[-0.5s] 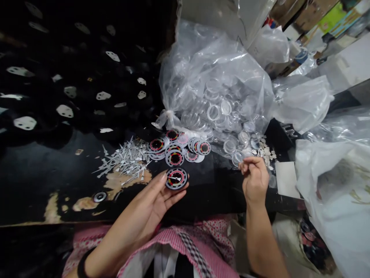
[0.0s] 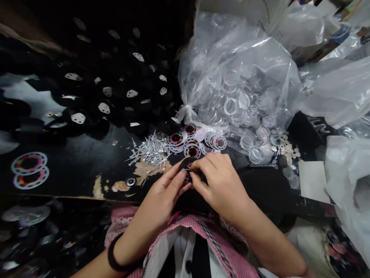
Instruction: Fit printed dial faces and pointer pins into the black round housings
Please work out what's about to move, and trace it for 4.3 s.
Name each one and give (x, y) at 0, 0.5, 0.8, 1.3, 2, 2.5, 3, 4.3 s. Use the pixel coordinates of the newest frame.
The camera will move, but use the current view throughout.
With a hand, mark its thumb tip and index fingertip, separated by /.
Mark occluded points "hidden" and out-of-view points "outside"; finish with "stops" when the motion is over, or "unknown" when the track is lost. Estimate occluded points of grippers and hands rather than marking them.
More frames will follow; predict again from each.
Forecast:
black round housing with dial: (188, 168) (184, 165) (185, 169) (181, 169) (181, 169) (184, 169) (183, 168) (64, 227)
white pointer pin: (189, 169) (187, 169) (185, 168) (181, 169) (181, 168) (183, 169) (183, 168) hidden
left hand: (188, 168)/(189, 160) (181, 165)/(180, 158) (179, 164)/(184, 161) (174, 164)/(180, 162) (173, 163)/(181, 161) (177, 163)/(183, 161) (175, 164)/(182, 162) (87, 224)/(79, 202)
right hand: (191, 171)/(192, 172) (192, 159)/(191, 164) (222, 125)/(220, 117) (226, 128)/(228, 125) (231, 108)/(234, 99) (241, 109)/(239, 97) (236, 85)/(232, 80) (169, 158)/(166, 167)

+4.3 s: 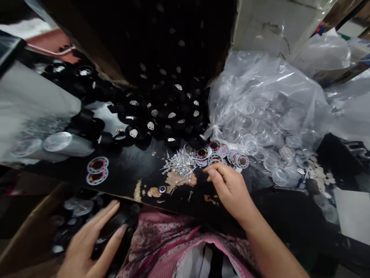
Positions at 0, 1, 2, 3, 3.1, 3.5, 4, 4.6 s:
black round housing: (172, 142) (194, 184) (191, 179) (206, 182) (207, 182) (204, 183) (200, 183) (208, 186)
printed dial face: hidden (216, 165) (210, 174) (209, 186) (210, 186) (224, 179) (217, 183) (210, 189)
left hand: (132, 220)/(128, 200) (191, 184)/(192, 174) (179, 173)/(190, 164) (205, 184)/(208, 173) (204, 183)/(208, 174) (201, 179)/(208, 176) (203, 182)/(205, 172) (205, 186)/(209, 176)
right hand: (202, 171)/(197, 178) (213, 172)/(216, 159) (213, 175)/(215, 171) (211, 179)/(217, 180) (212, 178)/(217, 179) (226, 171)/(230, 172) (222, 175)/(227, 175) (212, 179)/(217, 182)

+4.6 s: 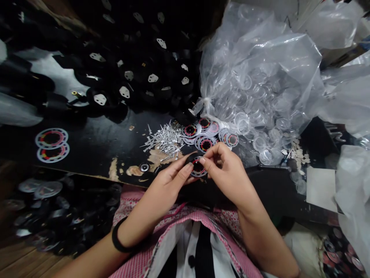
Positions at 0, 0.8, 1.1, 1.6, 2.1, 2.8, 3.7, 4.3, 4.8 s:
black round housing: (196, 164) (144, 165) (151, 156) (158, 156) (183, 156) (179, 163) (187, 160) (216, 163) (214, 161)
printed dial face: (198, 167) (141, 164) (148, 155) (156, 155) (183, 157) (181, 166) (190, 158) (216, 163) (215, 161)
white pointer pin: hidden hidden hidden (186, 159) (187, 161) (185, 170) (182, 160) (211, 163) hidden
left hand: (193, 163)/(198, 155) (149, 163)/(153, 158) (158, 155)/(162, 149) (160, 155)/(166, 150) (187, 160)/(186, 149) (188, 172)/(181, 161) (184, 158)/(185, 152) (211, 161)/(215, 161) (214, 162)/(214, 161)
right hand: (201, 157)/(206, 160) (177, 153)/(180, 154) (180, 156)/(182, 159) (189, 160)/(191, 166) (191, 160)/(192, 168) (192, 169)/(192, 178) (263, 157)/(253, 168) (228, 161)/(220, 171) unknown

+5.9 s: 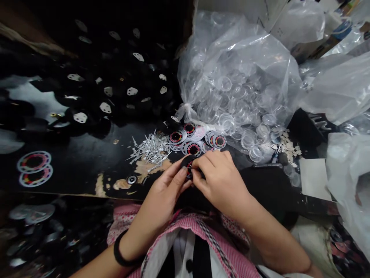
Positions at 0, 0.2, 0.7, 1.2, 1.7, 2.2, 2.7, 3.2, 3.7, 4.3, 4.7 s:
black round housing: (189, 166) (188, 168) (190, 172) (193, 161) (193, 174) (125, 177) (54, 225) stops
black round housing: hidden hidden hidden hidden hidden hidden (139, 129) (166, 171) (168, 166) (181, 162) (181, 166)
printed dial face: (190, 168) (188, 168) (190, 171) (193, 160) (159, 176) (114, 196) (53, 225) stops
printed dial face: hidden hidden (192, 150) (192, 150) (192, 150) (192, 150) (192, 150) (192, 150) (194, 151) (184, 163) (184, 167)
clear round plastic cover: hidden hidden hidden (190, 159) (188, 176) hidden hidden hidden hidden hidden hidden
left hand: (189, 166)/(189, 157) (189, 166)/(189, 162) (191, 164)/(192, 162) (184, 155)/(192, 154) (196, 176)/(194, 160) (124, 173)/(121, 151) (153, 134)/(137, 115) (168, 171)/(172, 163) (159, 160)/(170, 153) (178, 160)/(184, 152) (182, 167)/(187, 155)
right hand: (192, 167)/(193, 170) (192, 166)/(192, 169) (224, 131)/(229, 120) (199, 161)/(191, 145) (189, 151)/(189, 168) (157, 175)/(158, 181) (178, 168)/(175, 171) (184, 158)/(189, 152) (202, 144)/(202, 149) (187, 157)/(186, 156) (186, 161)/(192, 160)

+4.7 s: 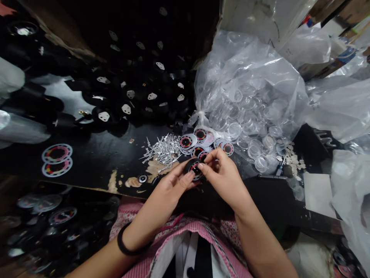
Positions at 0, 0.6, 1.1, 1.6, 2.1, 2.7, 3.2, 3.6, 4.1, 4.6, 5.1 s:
black round housing: (194, 170) (155, 165) (152, 167) (170, 168) (188, 166) (184, 172) (196, 171) (210, 174) (209, 176) (210, 174) (209, 172)
printed dial face: (196, 171) (155, 164) (152, 166) (170, 167) (189, 167) (189, 175) (196, 171) (211, 174) (209, 175) (210, 173) (210, 171)
small metal pressing tool: (273, 177) (273, 177) (273, 177) (273, 177) (273, 177) (273, 177) (276, 176) (233, 174) (219, 178) (251, 168) (265, 173)
white pointer pin: hidden hidden hidden (186, 165) (191, 170) (186, 179) (196, 172) (210, 173) stops
left hand: (195, 171)/(199, 160) (156, 165)/(158, 159) (156, 165)/(156, 162) (170, 165)/(173, 159) (190, 168)/(190, 157) (187, 180)/(188, 165) (194, 169)/(196, 165) (204, 168)/(212, 172) (207, 170)/(211, 171) (206, 169)/(211, 172) (205, 166)/(209, 165)
right hand: (198, 166)/(204, 164) (176, 157)/(179, 156) (180, 159)/(182, 160) (188, 167)/(190, 171) (195, 170)/(195, 175) (193, 178)/(197, 188) (283, 168)/(276, 166) (256, 171)/(254, 174) (228, 183)/(218, 200) (268, 168)/(263, 170) (266, 175)/(257, 171)

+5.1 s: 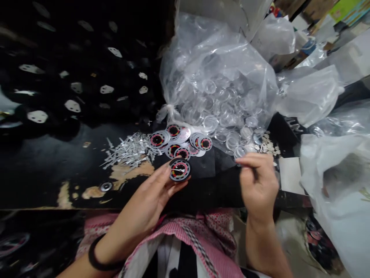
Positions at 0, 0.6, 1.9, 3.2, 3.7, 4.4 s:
black round housing: (179, 171) (170, 169) (161, 184) (104, 214) (27, 242) outside
printed dial face: (179, 170) (172, 172) hidden hidden hidden outside
small metal pressing tool: (239, 163) (246, 166) stops
clear round plastic cover: hidden hidden (167, 184) (104, 216) hidden hidden
left hand: (172, 165)/(180, 163) (168, 167)/(173, 163) (175, 182)/(177, 164) (76, 194)/(104, 206) (118, 146)/(120, 137) (118, 136)/(116, 122)
right hand: (237, 166)/(228, 163) (176, 170)/(175, 172) (173, 154)/(171, 171) (90, 234)/(122, 221) unknown

